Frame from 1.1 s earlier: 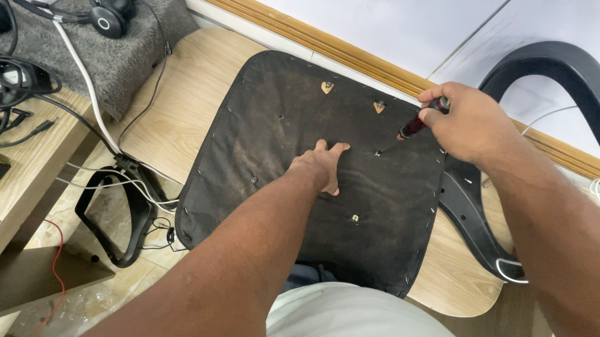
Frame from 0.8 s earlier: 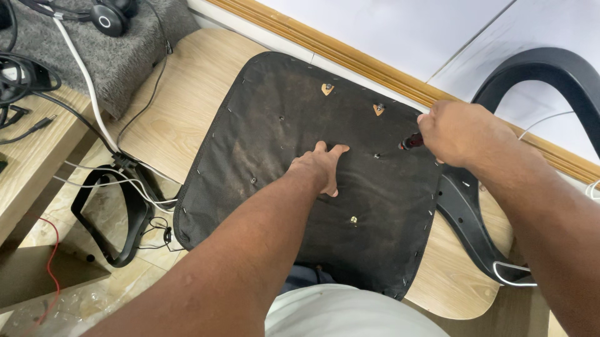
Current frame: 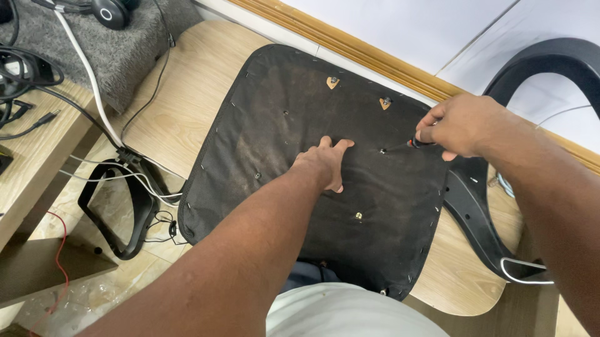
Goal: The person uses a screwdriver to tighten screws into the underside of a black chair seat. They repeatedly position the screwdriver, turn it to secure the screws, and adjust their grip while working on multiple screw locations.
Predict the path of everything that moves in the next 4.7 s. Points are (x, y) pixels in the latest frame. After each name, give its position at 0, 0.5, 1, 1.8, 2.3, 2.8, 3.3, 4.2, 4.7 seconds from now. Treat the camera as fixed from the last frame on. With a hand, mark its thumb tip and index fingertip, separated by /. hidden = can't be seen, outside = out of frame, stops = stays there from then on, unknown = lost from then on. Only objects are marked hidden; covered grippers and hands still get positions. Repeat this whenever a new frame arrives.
red and black screwdriver: (418, 142) (417, 145) (416, 146) (419, 151) (402, 138) (402, 135) (423, 145) (407, 143) (415, 138)
right hand: (422, 141)/(424, 142) (423, 157)/(429, 144) (419, 159)/(430, 147) (422, 160)/(446, 153) (394, 109)/(407, 112) (414, 140)/(406, 136) (433, 157)/(434, 139) (420, 141)/(423, 136) (422, 127)/(422, 126)

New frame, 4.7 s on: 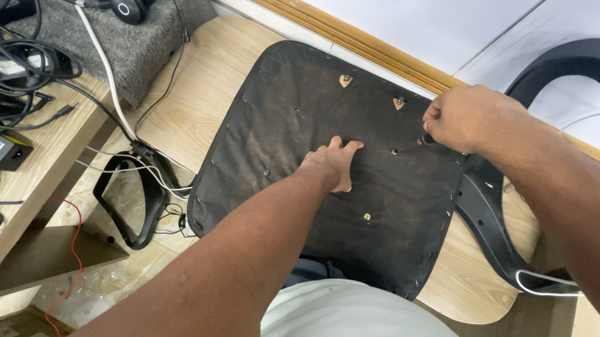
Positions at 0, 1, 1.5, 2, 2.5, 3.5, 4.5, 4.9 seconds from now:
red and black screwdriver: (427, 139) (424, 146) (424, 148) (428, 139) (430, 143) (427, 139) (435, 125) (429, 122)
right hand: (434, 128)/(435, 127) (433, 153)/(438, 147) (426, 147)/(443, 159) (438, 135)/(439, 109) (439, 151)/(440, 141) (434, 84)/(436, 84) (433, 112)/(461, 92) (444, 116)/(451, 82)

